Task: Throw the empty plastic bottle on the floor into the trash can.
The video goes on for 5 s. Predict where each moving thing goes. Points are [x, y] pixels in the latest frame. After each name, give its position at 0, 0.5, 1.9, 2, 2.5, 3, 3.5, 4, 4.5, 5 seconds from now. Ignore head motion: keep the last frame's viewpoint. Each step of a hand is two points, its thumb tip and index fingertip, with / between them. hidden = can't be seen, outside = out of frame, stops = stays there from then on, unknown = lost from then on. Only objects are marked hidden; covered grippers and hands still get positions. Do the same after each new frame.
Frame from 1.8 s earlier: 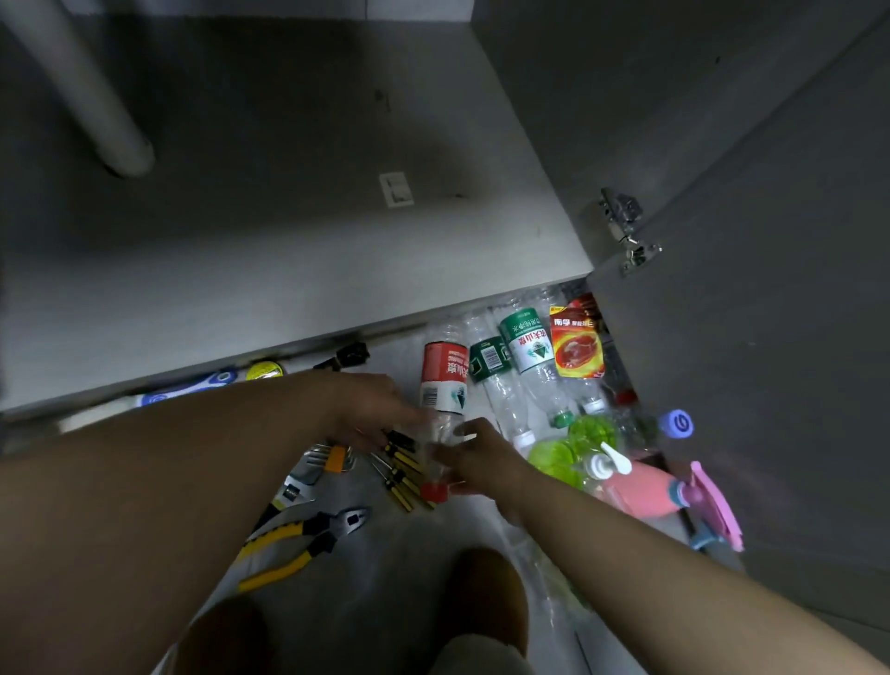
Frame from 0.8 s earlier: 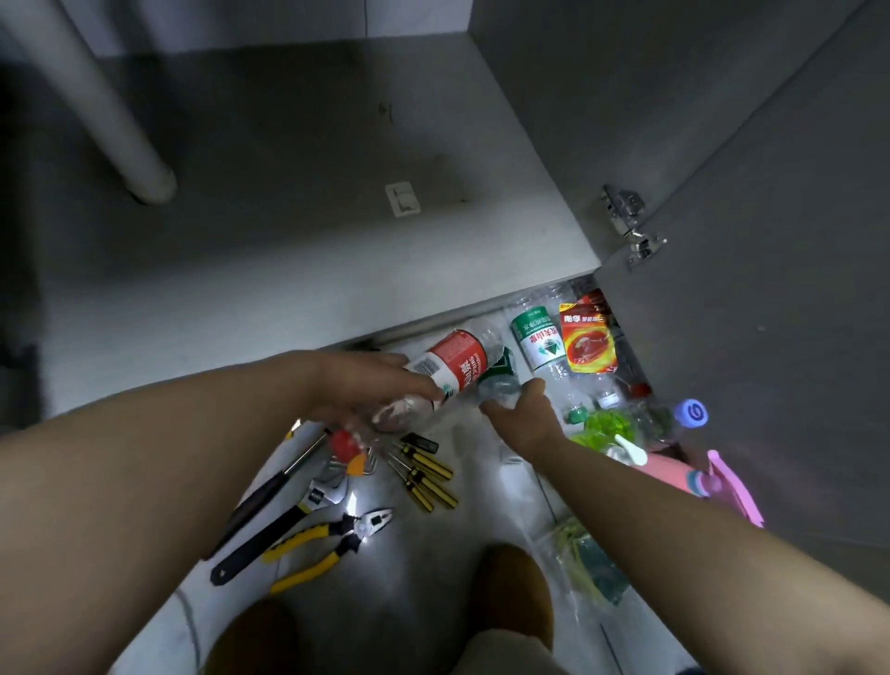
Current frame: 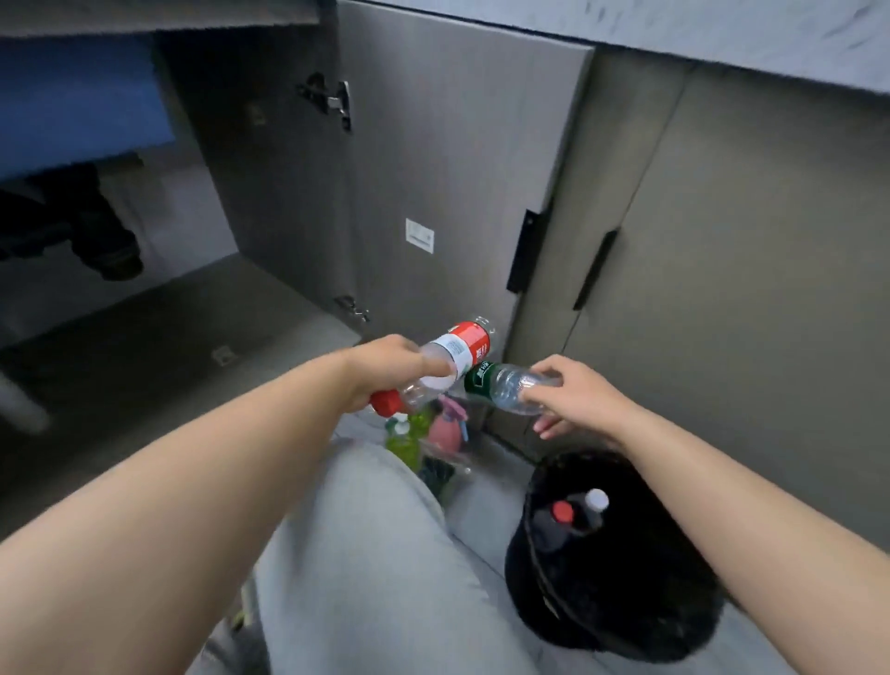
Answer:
clear bottle with red label and red cap: [437, 365] [545, 453] [584, 453] [595, 473] [639, 551] [636, 593] [634, 585] stops
clear bottle with dark green label and white cap: [509, 387] [667, 561] [617, 546] stops
clear bottle with green-white label and green cap: [357, 399] [357, 399] [357, 399] [357, 399] [357, 399] [357, 399] [357, 399] [357, 399] [352, 398] [330, 444]
left hand: [457, 375]/[440, 376] [540, 456]/[532, 441] [596, 419]/[590, 381] [605, 439]/[605, 403] [568, 426]/[577, 416] [562, 433]/[575, 429] [550, 448]/[551, 448] [339, 382]/[336, 392] [288, 433]/[289, 435] [297, 441]/[292, 442]
right hand: [527, 397]/[532, 379] [680, 514]/[679, 511] [598, 387]/[591, 371] [570, 402]/[574, 384] [656, 521]/[645, 504] [659, 577]/[654, 568] [648, 540]/[646, 527] [412, 401]/[404, 402] [349, 414]/[358, 391] [304, 435]/[328, 433]

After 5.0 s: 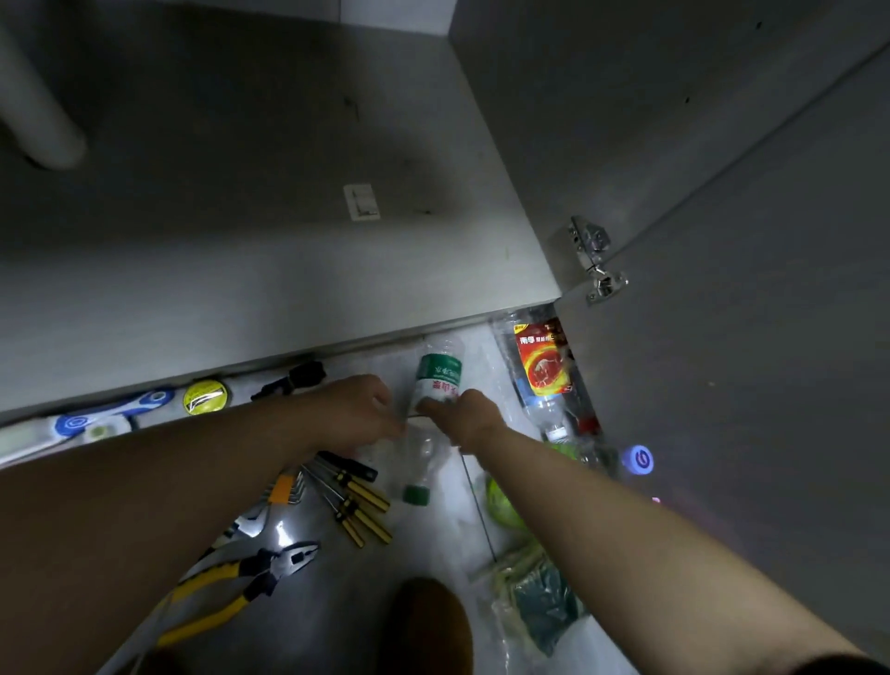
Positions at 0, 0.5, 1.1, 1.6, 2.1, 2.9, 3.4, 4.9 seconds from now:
clear bottle with green-white label and green cap: [431, 418] [380, 402] [382, 413] [446, 392] outside outside outside outside
red and yellow battery package card: [542, 359] [539, 345] [528, 351] [559, 412] outside outside hidden hidden
left hand: [410, 433]/[398, 417] [403, 431]/[381, 391] [401, 440]/[383, 401] [466, 438]/[459, 392] outside outside outside outside
right hand: [414, 404]/[441, 410] [508, 382]/[532, 349] [539, 378]/[537, 348] [575, 439]/[569, 412] outside outside outside outside

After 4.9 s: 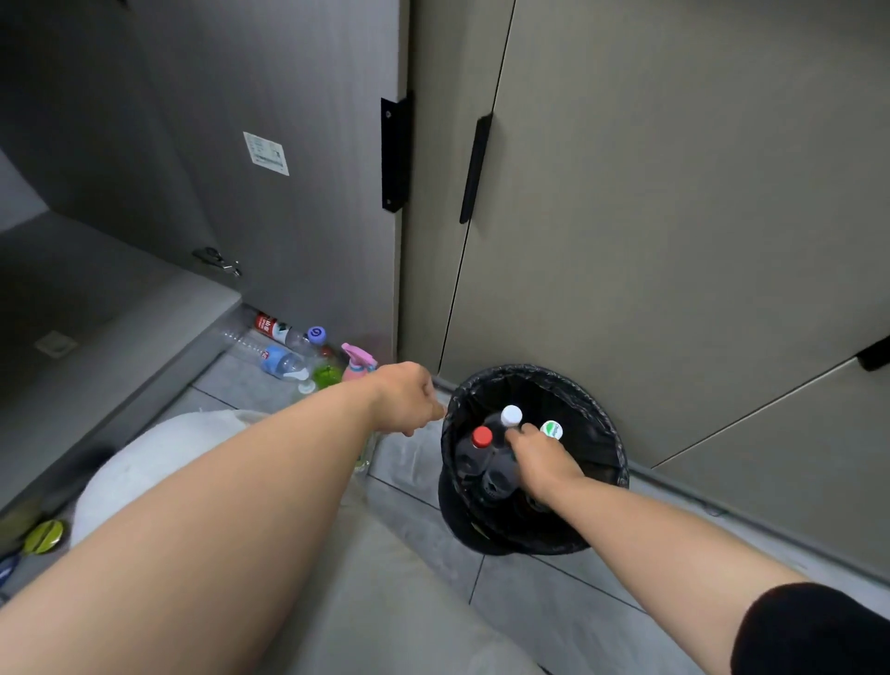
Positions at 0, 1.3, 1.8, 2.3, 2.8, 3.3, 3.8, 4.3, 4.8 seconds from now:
clear bottle with light blue label: [270, 356] [271, 355] [228, 406] [183, 428] [174, 436] [178, 440] [149, 430] [140, 372] [370, 364]
clear bottle with red label and red cap: [280, 331] [280, 331] [280, 331] [274, 326] [268, 335] [268, 361] [221, 372] [246, 307] [477, 317]
left hand: [444, 406]/[428, 415] [159, 442]/[160, 444] [183, 426]/[166, 423] [167, 432]/[151, 428] [165, 436]/[150, 435] [170, 444]/[154, 439] [138, 438]/[141, 439] [136, 384]/[136, 377] [372, 379]/[360, 367]
right hand: [530, 461]/[513, 444] [244, 372]/[268, 343] [201, 415]/[219, 410] [249, 364]/[259, 335] [256, 370]/[257, 340] [263, 371]/[277, 339] [215, 385]/[225, 354] [232, 321]/[266, 284] [484, 319]/[494, 307]

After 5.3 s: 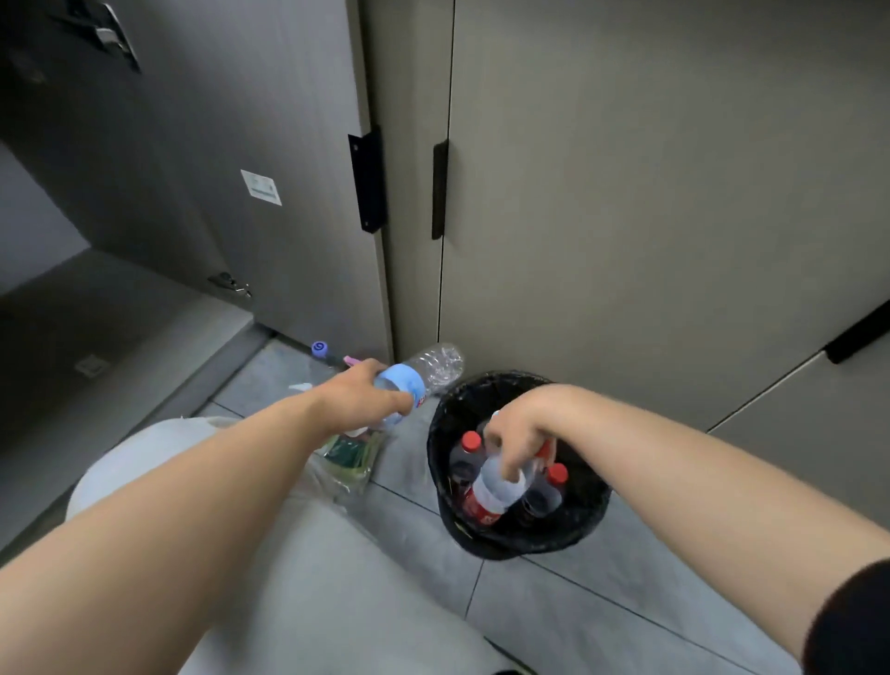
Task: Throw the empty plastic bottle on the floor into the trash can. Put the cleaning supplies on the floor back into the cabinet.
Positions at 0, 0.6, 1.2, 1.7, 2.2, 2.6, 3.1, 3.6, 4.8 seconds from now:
clear bottle with light blue label: [403, 383] [424, 386] [518, 440] [522, 512] [519, 512] [506, 502] hidden hidden hidden
clear bottle with red label and red cap: [501, 483] [477, 499] [477, 499] [477, 499] [477, 499] [477, 499] hidden hidden hidden
pink spray bottle: [353, 363] [353, 363] [353, 363] [353, 363] [353, 363] [353, 363] [353, 363] [281, 357] [174, 426]
green soap bottle with white pump: [310, 413] [310, 413] [310, 413] [310, 413] [310, 413] [310, 413] [310, 413] [310, 413] [264, 360]
left hand: [411, 405]/[395, 383] [440, 394]/[422, 392] [436, 412]/[430, 415] [416, 413]/[419, 420] [406, 404]/[411, 413] [268, 355]/[272, 360] [242, 409]/[247, 408] [269, 383]/[262, 353] [188, 414]/[168, 415]
right hand: [507, 479]/[503, 456] [463, 411]/[470, 429] [513, 446]/[533, 439] [522, 511]/[522, 487] [524, 505]/[519, 491] [390, 403]/[385, 395] [344, 370]/[357, 362] [234, 318]/[265, 308] [249, 331]/[250, 335]

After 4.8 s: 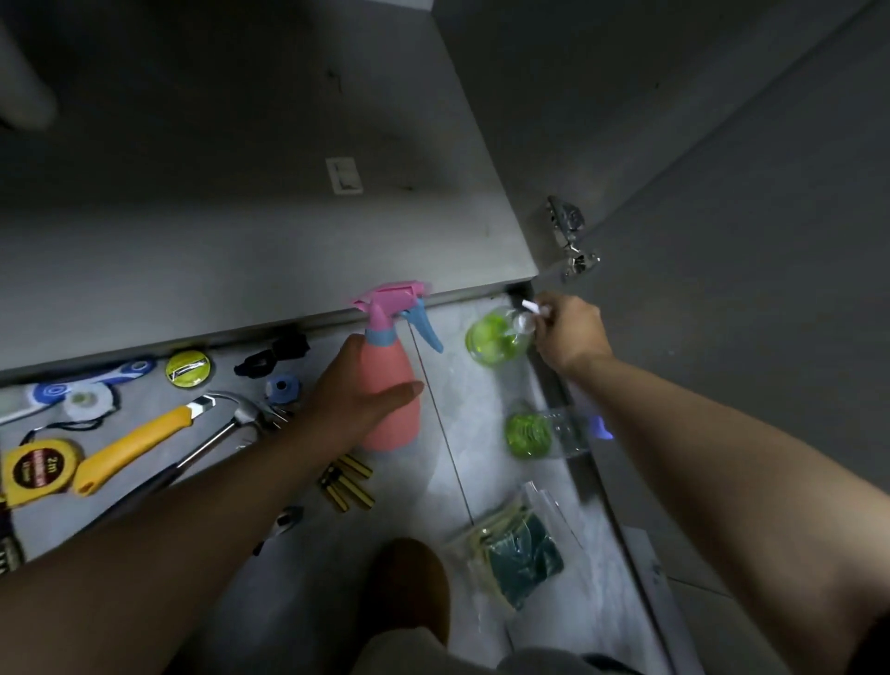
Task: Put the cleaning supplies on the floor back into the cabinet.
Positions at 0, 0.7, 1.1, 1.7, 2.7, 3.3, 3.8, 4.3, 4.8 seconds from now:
pink spray bottle: [389, 376] [420, 378] [452, 381] [516, 353] [524, 353] stops
green soap bottle with white pump: [501, 335] [506, 310] stops
blue-capped bottle of green liquid: [556, 431] [556, 431] [556, 431] [556, 431] [556, 431] [545, 400] stops
clear bag of green and yellow sponges: [516, 553] [516, 553] [516, 553] [516, 553] [516, 553] [523, 552] [514, 551] [521, 543] [457, 473]
left hand: [419, 384]/[389, 348] [445, 395]/[425, 355] [476, 389]/[462, 358] [418, 412]/[427, 403] [466, 522]/[468, 498] [499, 543]/[488, 518] [501, 544]/[493, 520] [488, 540]/[509, 517] [442, 437]/[417, 421]
right hand: [542, 315]/[533, 315] [466, 378]/[451, 349] [440, 438]/[454, 371] [492, 355]/[532, 364] [521, 415]/[544, 428] [567, 335]/[559, 322] [554, 507]/[573, 510] [521, 533]/[517, 528] [479, 476]/[448, 462]

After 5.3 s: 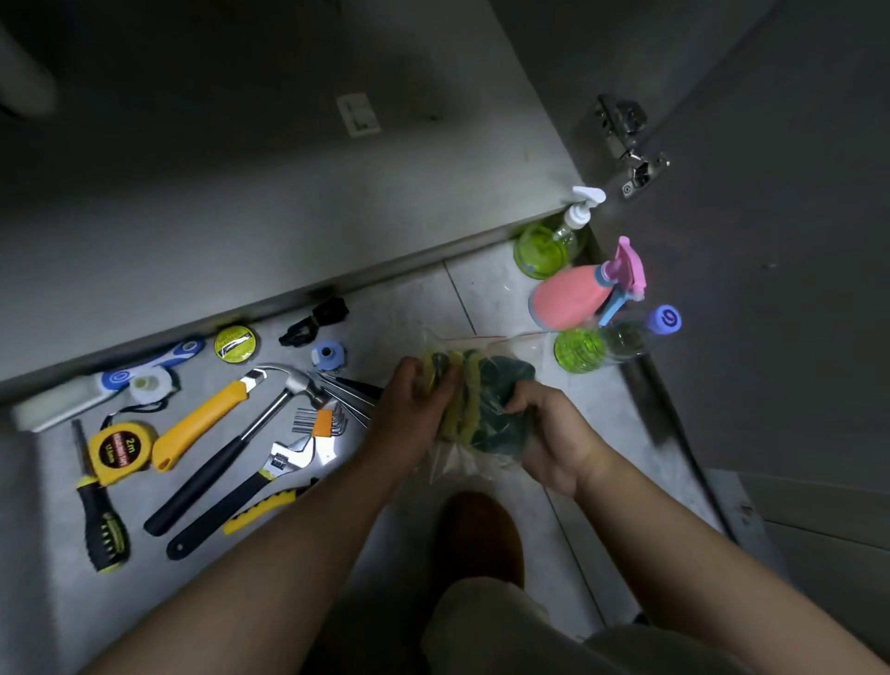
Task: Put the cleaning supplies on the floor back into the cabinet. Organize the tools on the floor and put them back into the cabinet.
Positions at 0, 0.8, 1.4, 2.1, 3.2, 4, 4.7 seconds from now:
clear bag of green and yellow sponges: [481, 401] [470, 320] [514, 277] [498, 283] stops
small blue round cap: [328, 355] [328, 355] [328, 355] [328, 355] hidden [403, 325] [382, 294]
small white round cap: [150, 384] [150, 384] [150, 384] [150, 384] [143, 385] [262, 385] [330, 368]
left hand: [456, 365]/[447, 375] [479, 305]/[444, 314] [446, 348]/[451, 350] [303, 420]/[314, 421] [130, 447]/[167, 381] [268, 387]/[261, 382] [333, 360]/[320, 364]
right hand: [502, 412]/[467, 385] [513, 342]/[497, 351] [518, 279]/[529, 321] [531, 318]/[512, 356] [329, 387]/[305, 363] [409, 323]/[409, 326] [330, 403]/[329, 369]

